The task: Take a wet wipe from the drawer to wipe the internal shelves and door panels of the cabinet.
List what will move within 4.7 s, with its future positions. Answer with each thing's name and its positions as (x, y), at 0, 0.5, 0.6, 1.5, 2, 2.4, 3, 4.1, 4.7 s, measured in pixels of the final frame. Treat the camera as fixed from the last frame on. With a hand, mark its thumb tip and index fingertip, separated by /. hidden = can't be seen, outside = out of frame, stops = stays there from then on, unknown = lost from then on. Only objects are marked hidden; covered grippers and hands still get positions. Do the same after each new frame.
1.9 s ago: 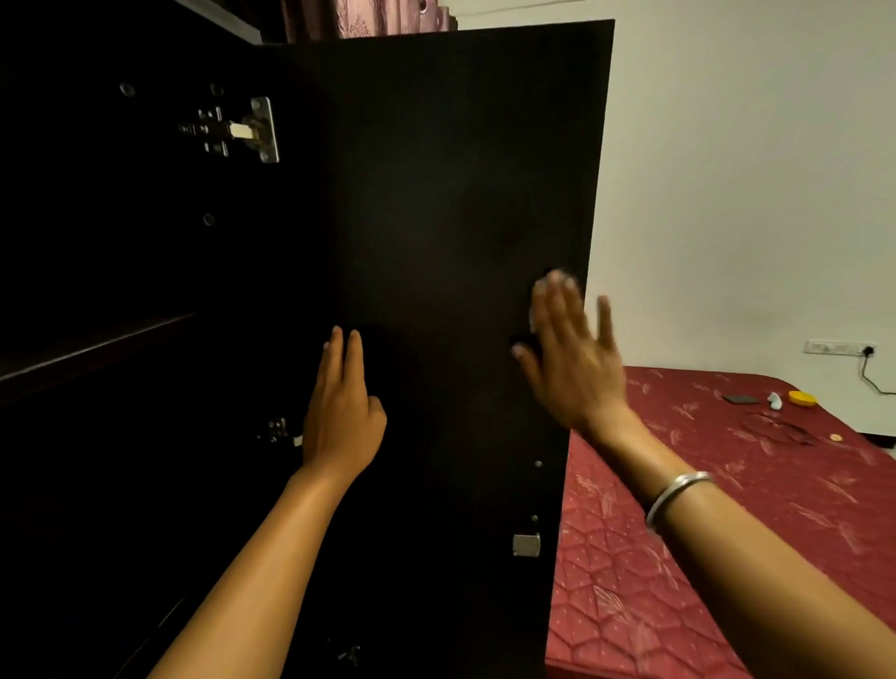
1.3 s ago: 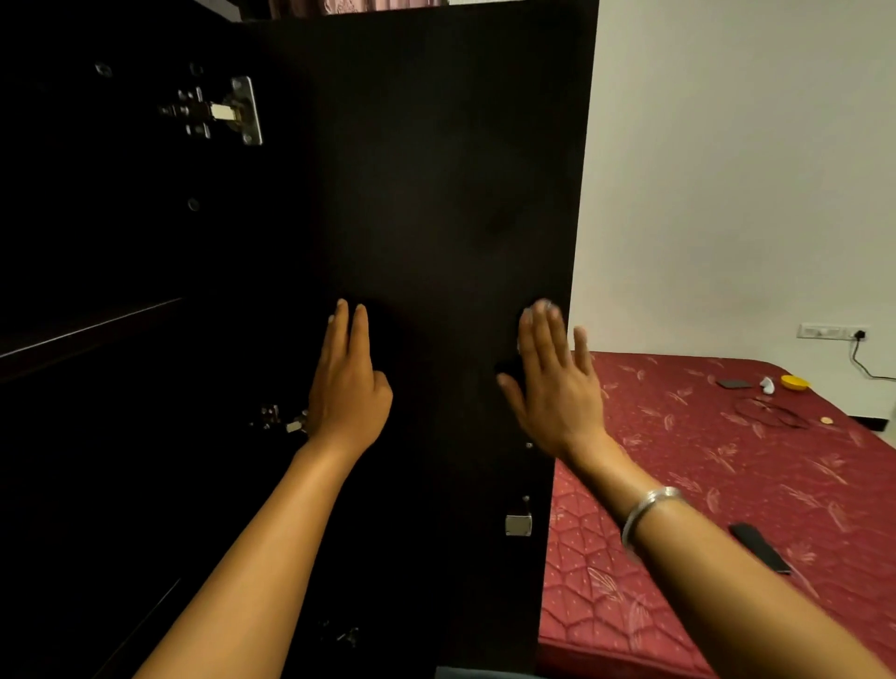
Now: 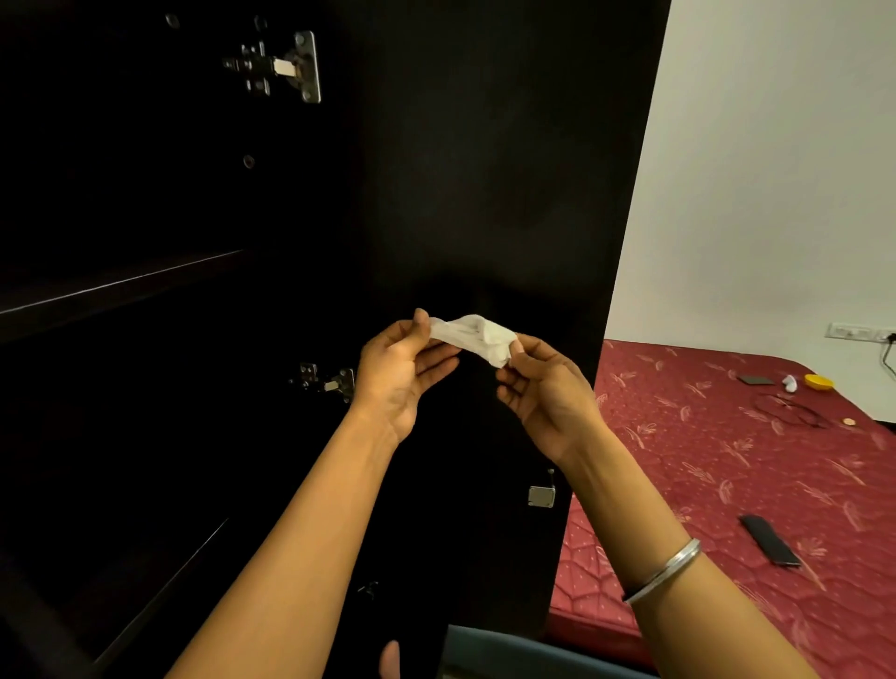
white wet wipe: (476, 336) (468, 372) (462, 354) (500, 385) (490, 335) (483, 301) (388, 376) (354, 466) (438, 303)
left hand: (430, 311)/(439, 327) (458, 337)/(465, 337) (442, 331)/(450, 330) (491, 357)/(491, 371) (470, 327)/(475, 325) (447, 306)/(444, 313) (339, 385)/(323, 358) (347, 495)/(347, 477) (382, 468)/(382, 448)
right hand: (512, 349)/(498, 339) (514, 328)/(505, 350) (530, 325)/(517, 347) (519, 350)/(517, 353) (501, 358)/(489, 330) (482, 362)/(482, 309) (412, 397)/(401, 381) (389, 492)/(352, 467) (429, 376)/(425, 323)

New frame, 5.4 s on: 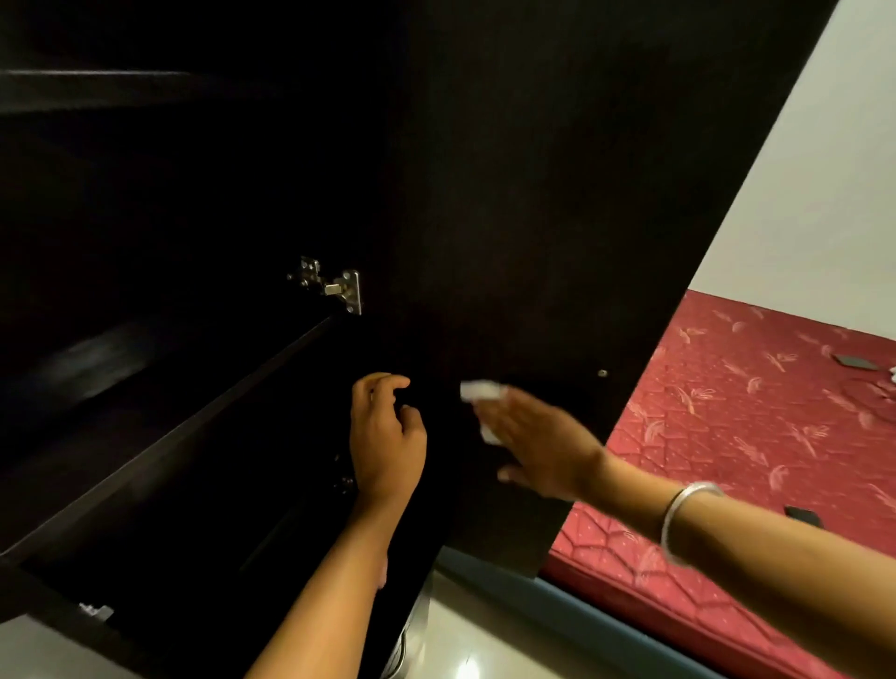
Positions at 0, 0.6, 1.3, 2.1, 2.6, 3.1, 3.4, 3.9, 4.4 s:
white wet wipe: (484, 400) (555, 381) (677, 208) (448, 367) (411, 389) (407, 414) (339, 366) (375, 453) (388, 411)
left hand: (406, 410)/(408, 383) (462, 387)/(464, 360) (490, 369)/(495, 343) (395, 390)/(399, 366) (337, 430)/(341, 406) (337, 466)/(341, 447) (336, 472)/(340, 453) (342, 503)/(345, 484) (360, 502)/(363, 483)
right hand: (500, 464)/(479, 400) (565, 438)/(550, 377) (629, 289)/(666, 203) (460, 429)/(441, 368) (438, 439)/(406, 401) (433, 445)/(398, 425) (357, 411)/(327, 373) (406, 482)/(367, 466) (425, 442)/(379, 426)

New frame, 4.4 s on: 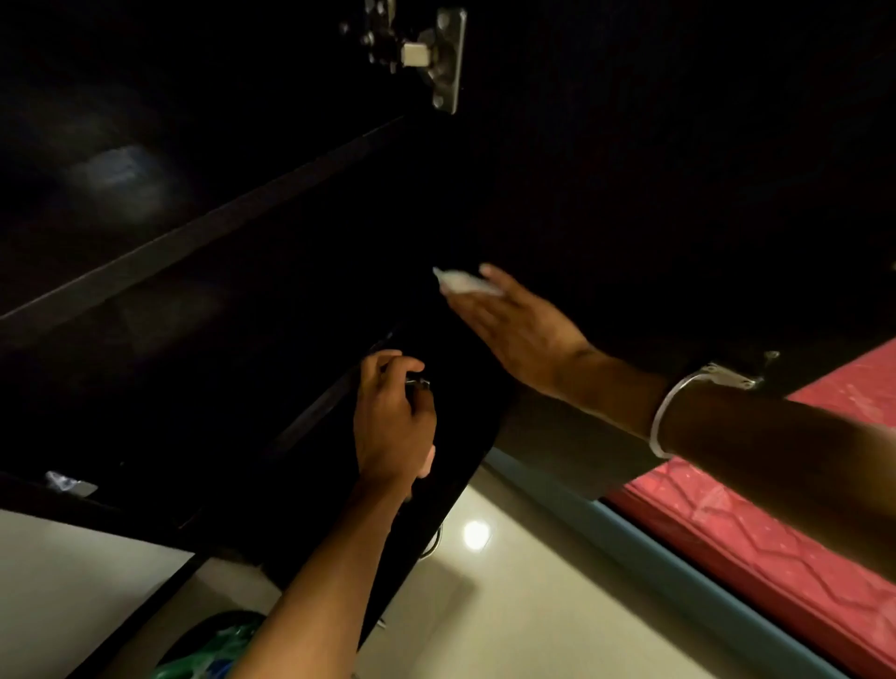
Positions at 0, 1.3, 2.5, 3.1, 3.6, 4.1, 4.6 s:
white wet wipe: (465, 284) outside (625, 309) (597, 382) (469, 401) (486, 435) (532, 458)
left hand: (417, 393)/(423, 371) (566, 373)/(578, 364) (578, 342)/(594, 323) (522, 391)/(529, 375) (452, 421)/(454, 398) (447, 420)/(452, 402) (479, 434)/(485, 415)
right hand: (508, 333)/(452, 303) (804, 274)/(794, 192) (615, 388)/(622, 314) (604, 431)/(577, 383) (483, 433)/(454, 403) (513, 460)/(479, 441) (556, 483)/(523, 463)

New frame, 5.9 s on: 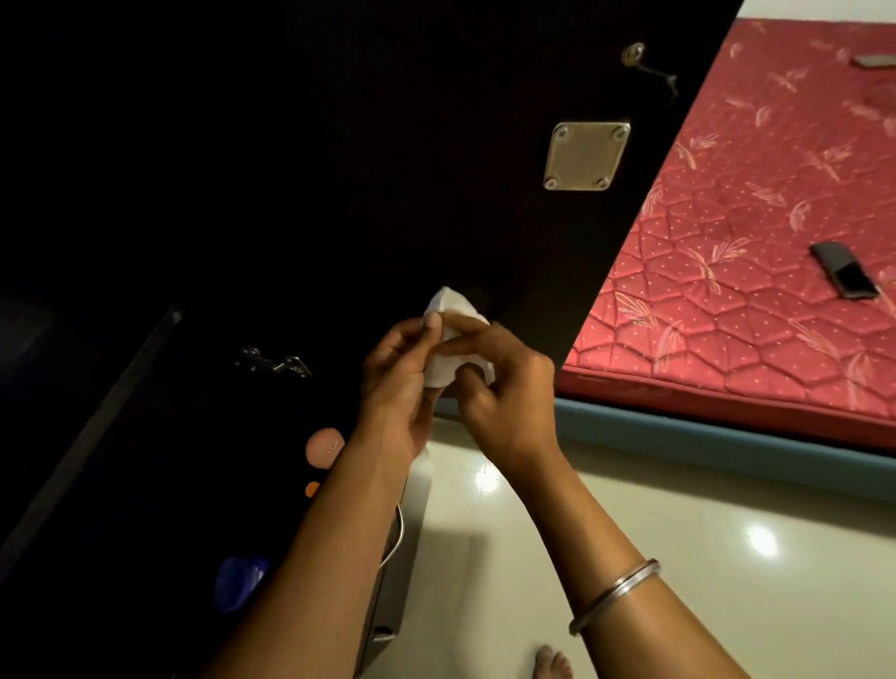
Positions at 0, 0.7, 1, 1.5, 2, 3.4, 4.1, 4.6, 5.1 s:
white wet wipe: (454, 333) (498, 406) (499, 396) (500, 373) (502, 349) (612, 259) outside outside outside
left hand: (437, 322)/(445, 317) (431, 343)/(441, 326) (412, 339)/(421, 322) (414, 342)/(425, 325) (420, 334)/(431, 314) (352, 278)/(358, 245) (150, 59)/(222, 53) outside unknown
right hand: (470, 361)/(447, 342) (511, 395)/(515, 397) unknown

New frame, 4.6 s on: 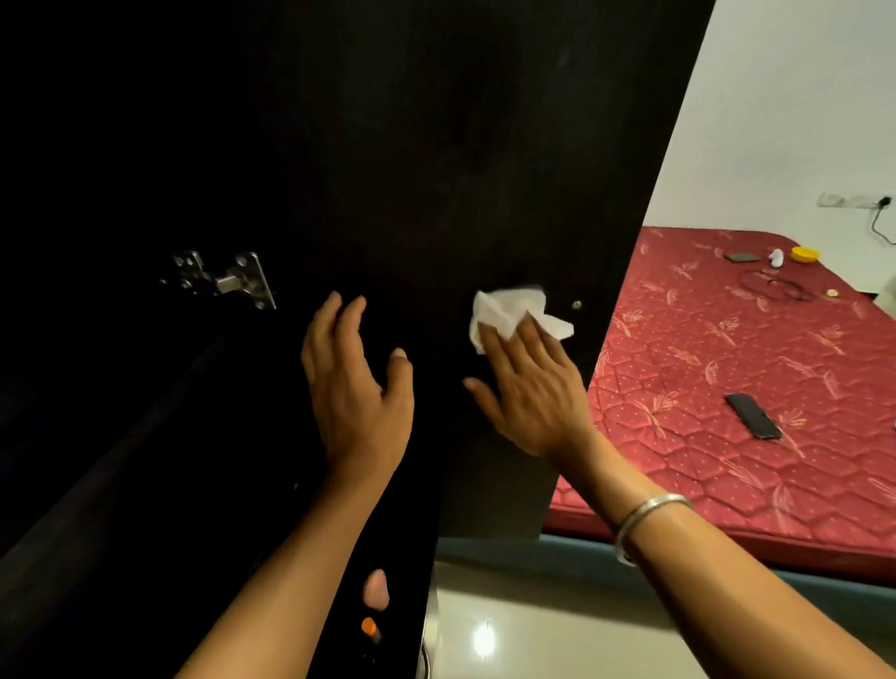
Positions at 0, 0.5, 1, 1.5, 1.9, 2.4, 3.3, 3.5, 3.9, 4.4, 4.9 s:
white wet wipe: (514, 315) (473, 266) (416, 44) (457, 184) outside outside (417, 366) (374, 274) (212, 60) outside hidden
left hand: (393, 348)/(359, 298) (381, 209)/(316, 129) (359, 52)/outside (323, 1)/outside outside (353, 27)/outside (313, 185)/(257, 161) (282, 163)/(219, 145) (122, 64)/(75, 43) outside unknown
right hand: (478, 352)/(504, 296) (466, 337)/(459, 267) (422, 125)/outside (475, 273)/(446, 187) (494, 167)/(503, 23) (475, 87)/outside (472, 432)/(427, 363) (433, 367)/(394, 295) (280, 209)/(218, 77) outside outside

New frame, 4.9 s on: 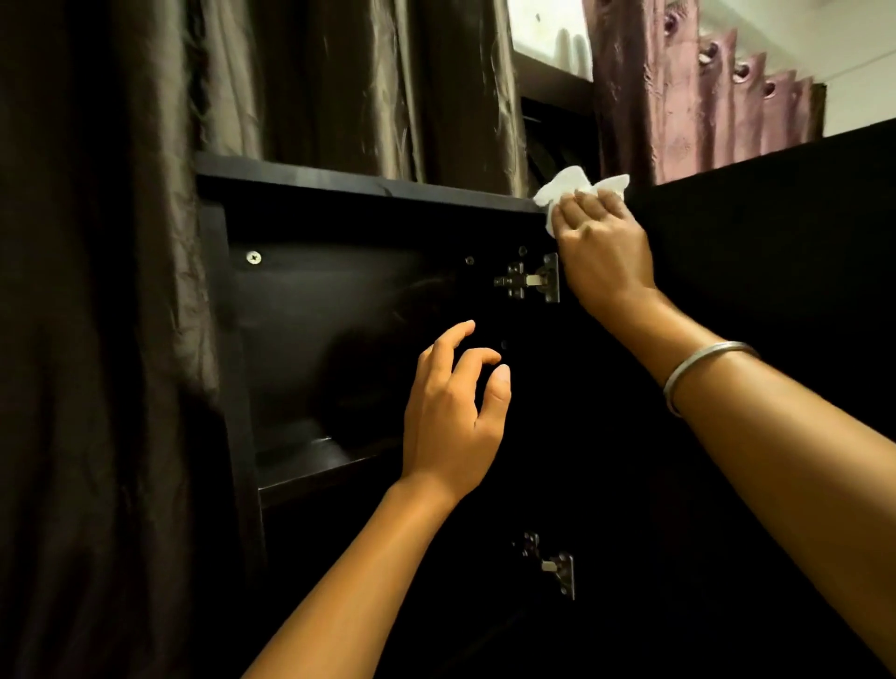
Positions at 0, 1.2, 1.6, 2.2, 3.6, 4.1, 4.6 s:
white wet wipe: (577, 192) (500, 179) (355, 141) (202, 246) (254, 460) (270, 501) (259, 501)
left hand: (499, 368)/(503, 360) (380, 370)/(392, 364) (335, 383)/(342, 375) (143, 421)/(134, 376) (159, 512)/(190, 487) (174, 547)/(197, 526) (178, 544)/(200, 524)
right hand: (571, 233)/(568, 209) (436, 205)/(471, 174) (306, 226)/(316, 156) (202, 310)/(188, 255) (261, 504)/(245, 467) (233, 534)/(242, 521) (261, 495)/(266, 484)

